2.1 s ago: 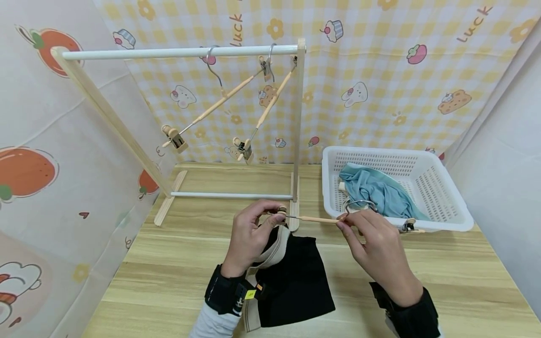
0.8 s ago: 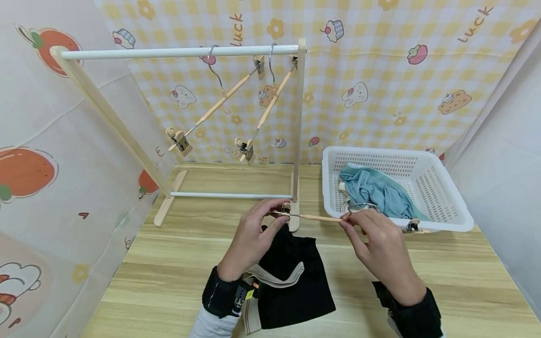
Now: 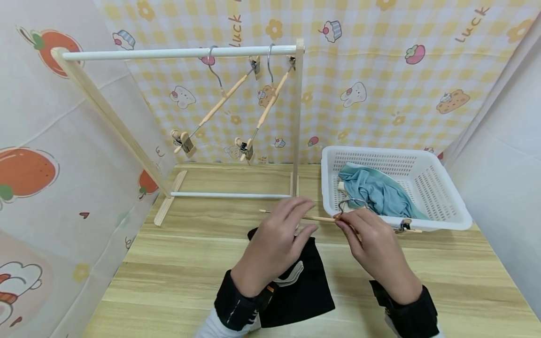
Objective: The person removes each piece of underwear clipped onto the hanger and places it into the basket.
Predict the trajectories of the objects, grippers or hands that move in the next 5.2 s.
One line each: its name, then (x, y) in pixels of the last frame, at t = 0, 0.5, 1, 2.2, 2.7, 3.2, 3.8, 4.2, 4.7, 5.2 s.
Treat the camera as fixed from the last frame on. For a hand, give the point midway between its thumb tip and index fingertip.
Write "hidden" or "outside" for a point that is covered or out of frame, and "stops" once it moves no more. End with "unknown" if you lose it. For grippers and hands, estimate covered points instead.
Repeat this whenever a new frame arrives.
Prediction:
black underwear with beige waistband: (294, 284) (294, 284) (294, 284) (294, 284) (286, 287) (284, 291) (286, 293) (290, 291) (321, 253) (369, 217)
wooden clip hanger: (341, 221) (332, 226) (328, 226) (300, 213) (298, 212) (297, 212) (296, 212) (292, 211) (291, 209) (287, 208)
left hand: (314, 217) (325, 228) (322, 228) (295, 214) (293, 212) (292, 213) (291, 213) (288, 213) (288, 211) (283, 209)
right hand: (335, 222) (326, 228) (325, 228) (309, 239) (277, 268) (276, 280) (282, 277) (291, 274) (332, 248) (380, 213)

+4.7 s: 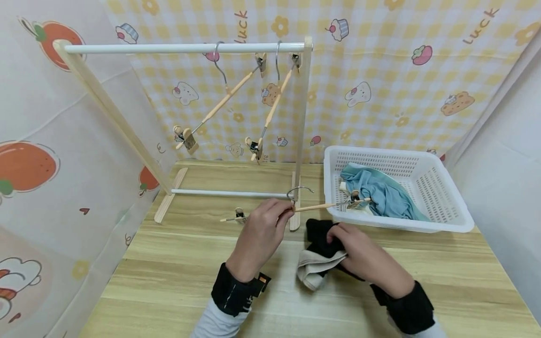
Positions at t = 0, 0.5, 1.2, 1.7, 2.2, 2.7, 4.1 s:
black underwear with beige waistband: (325, 253) (373, 219) (405, 177) (393, 195) stops
wooden clip hanger: (295, 209) (291, 208) (290, 207) (289, 206) (288, 206) (273, 205) (183, 166)
left hand: (291, 211) (287, 209) (286, 208) (285, 209) (285, 208) (271, 207) (178, 166)
right hand: (334, 249) (384, 214) (411, 168) (413, 168) (414, 169) (400, 185) (417, 225)

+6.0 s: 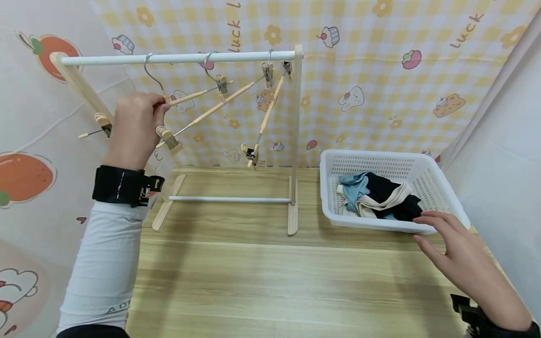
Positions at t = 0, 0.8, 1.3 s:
left hand: (162, 101) (139, 88) (173, 118)
right hand: (415, 229) (409, 230) (397, 231)

